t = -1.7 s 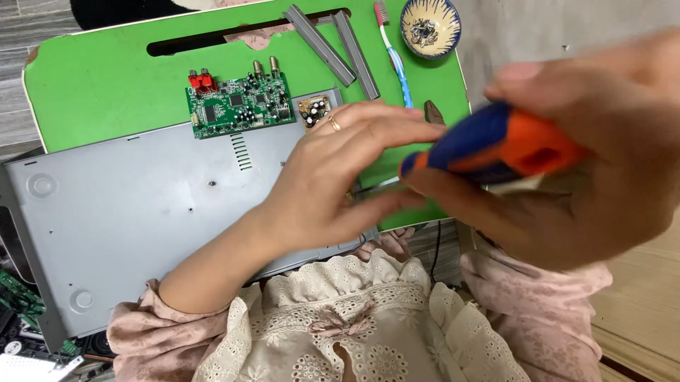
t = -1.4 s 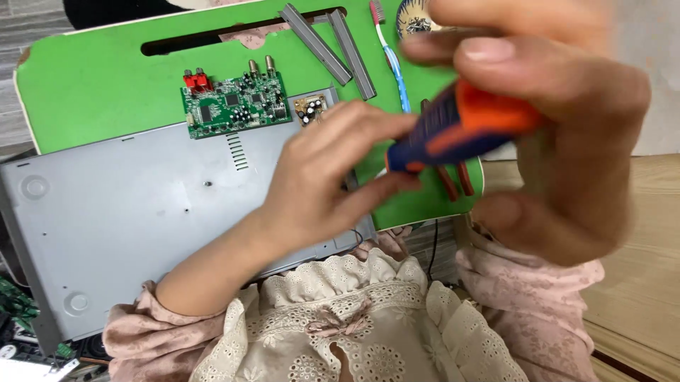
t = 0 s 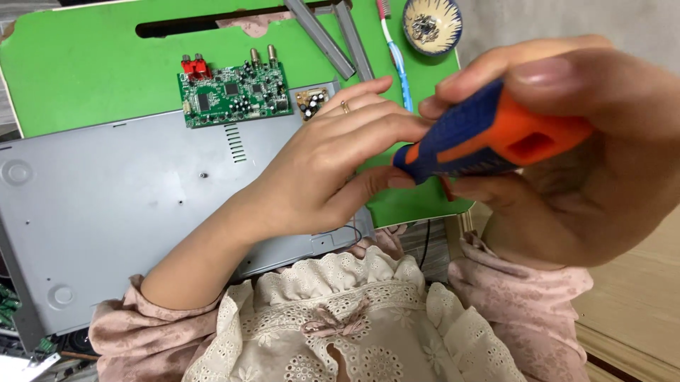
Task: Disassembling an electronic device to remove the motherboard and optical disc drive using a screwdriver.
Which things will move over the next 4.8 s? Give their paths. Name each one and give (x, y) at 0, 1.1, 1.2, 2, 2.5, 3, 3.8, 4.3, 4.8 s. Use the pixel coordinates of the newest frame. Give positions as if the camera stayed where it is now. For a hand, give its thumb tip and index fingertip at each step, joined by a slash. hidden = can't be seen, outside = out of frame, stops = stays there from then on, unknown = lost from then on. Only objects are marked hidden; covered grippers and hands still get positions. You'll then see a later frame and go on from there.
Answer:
orange and blue screwdriver: (410, 161) (536, 176) (543, 176) (447, 183) (440, 179) stops
left hand: (403, 183)/(426, 140) (287, 148)/(283, 129) (298, 154)/(294, 136) (294, 150)/(301, 140) (301, 143)/(303, 135) (304, 128)/(301, 136) (309, 147)/(302, 146) (313, 145)/(305, 146) (311, 142)/(307, 142)

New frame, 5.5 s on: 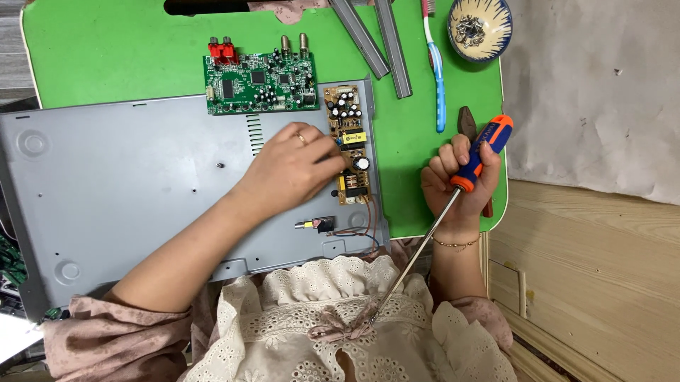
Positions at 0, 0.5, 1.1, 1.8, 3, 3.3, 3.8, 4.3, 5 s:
green motherboard with red connectors: (260, 83) (260, 83) (260, 83) (260, 83) (260, 83) (260, 83) (264, 90) (271, 78) (127, 54)
left hand: (340, 162)/(338, 162) (328, 150)/(320, 153) (320, 139)/(321, 137) (318, 145)/(323, 132) (297, 129)/(296, 92) (227, 90)/(223, 67) (217, 83)/(193, 61) (219, 94)/(205, 47) (71, 82)/(33, 34)
right hand: (488, 145)/(469, 161) (488, 145)/(468, 162) (487, 145)/(468, 161) (485, 148)/(465, 165) (479, 152)/(461, 168) stops

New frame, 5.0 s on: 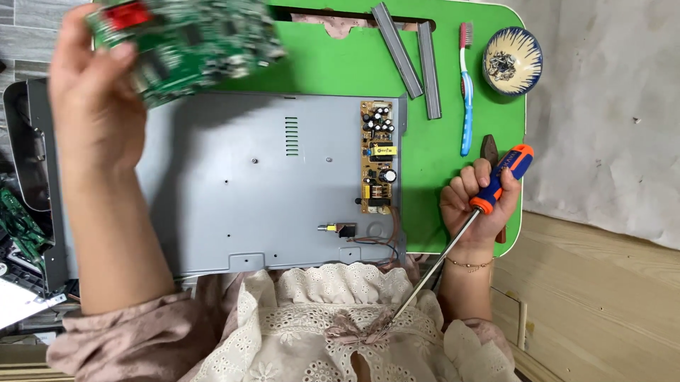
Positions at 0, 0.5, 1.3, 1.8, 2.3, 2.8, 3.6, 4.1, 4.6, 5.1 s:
green motherboard with red connectors: (189, 40) (266, 113) (202, 54) (286, 124) (294, 126) (291, 127) (307, 135) stops
left hand: (139, 60)/(114, 10) (222, 119)/(221, 64) (159, 80)/(142, 39) (241, 119)/(247, 91) (250, 123)/(261, 104) (245, 122)/(254, 106) (262, 133)/(265, 112) stops

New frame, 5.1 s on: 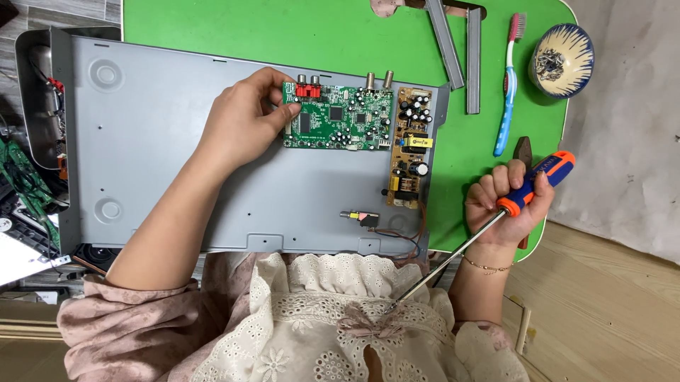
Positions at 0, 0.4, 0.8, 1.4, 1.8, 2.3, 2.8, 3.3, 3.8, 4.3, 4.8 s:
green motherboard with red connectors: (337, 117) (337, 117) (338, 115) (334, 117) (337, 124) (341, 131) (335, 129) (332, 124) (331, 122) (320, 77) (310, 76)
left hand: (290, 112)/(288, 93) (289, 106)/(291, 93) (285, 104)/(292, 89) (284, 104)/(289, 91) (290, 110)/(297, 95) (298, 122)/(305, 101) (290, 118)/(300, 102) (281, 112)/(289, 95) (282, 110)/(289, 94) (254, 76)/(254, 61) (257, 74)/(257, 54)

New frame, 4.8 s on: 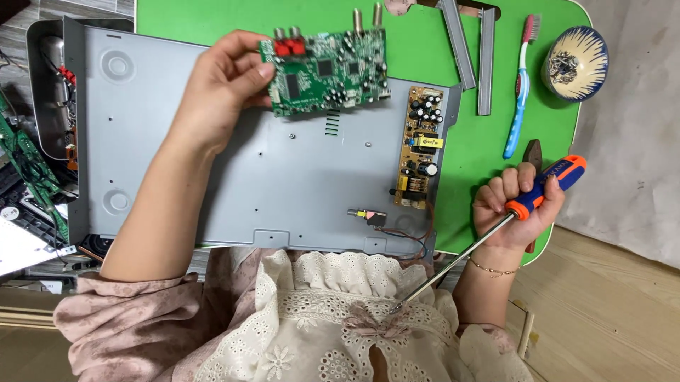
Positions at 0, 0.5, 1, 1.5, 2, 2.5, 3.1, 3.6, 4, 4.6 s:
orange and blue screwdriver: (511, 215) (507, 212) (509, 211) (508, 212) (509, 216) (492, 212) (485, 221) (490, 217) (493, 208) (489, 205)
green motherboard with red connectors: (325, 72) (283, 13) (273, 7) (277, 1) (328, 4) (316, 13) stops
gray metal bracket rail: (457, 40) (457, 40) (457, 40) (457, 40) (457, 40) (457, 40) (432, 69) (441, 48) (24, 131) (63, 145)
left hand: (271, 68)/(272, 48) outside outside outside outside (420, 23)/(440, 5) (426, 56)/(435, 45) (419, 51)/(417, 44) (75, 109)/(58, 93) (81, 118)/(98, 104)
right hand: (555, 180)/(530, 192) (548, 175)/(526, 188) (551, 175)/(528, 188) (553, 176)/(527, 188) (548, 179)/(530, 190) (533, 173)/(514, 187) (525, 184)/(507, 196) (528, 181)/(509, 194) (532, 173)/(511, 184) (528, 171)/(508, 178)

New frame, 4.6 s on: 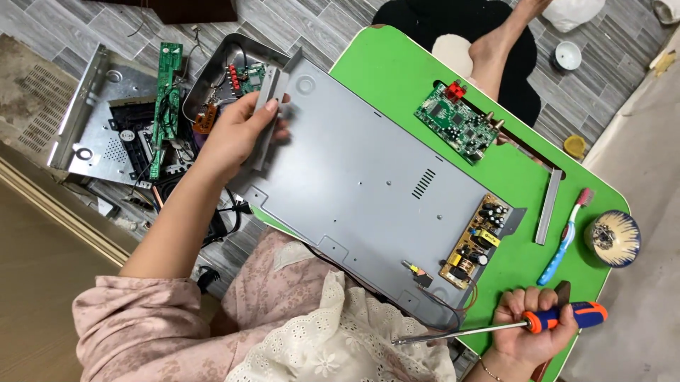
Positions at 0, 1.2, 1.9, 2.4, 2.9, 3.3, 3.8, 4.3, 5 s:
gray metal bracket rail: (266, 117) (271, 118) (290, 139) (281, 134) (268, 133) (272, 136) (322, 104) (415, 68) (340, 76)
left hand: (273, 105)/(284, 100) (263, 124)/(272, 97) (295, 138)/(302, 129) (282, 145)/(282, 130) (276, 133)/(265, 125) (277, 140)/(266, 129) (314, 100)/(311, 99) (400, 61)/(403, 58) (343, 64)/(344, 64)

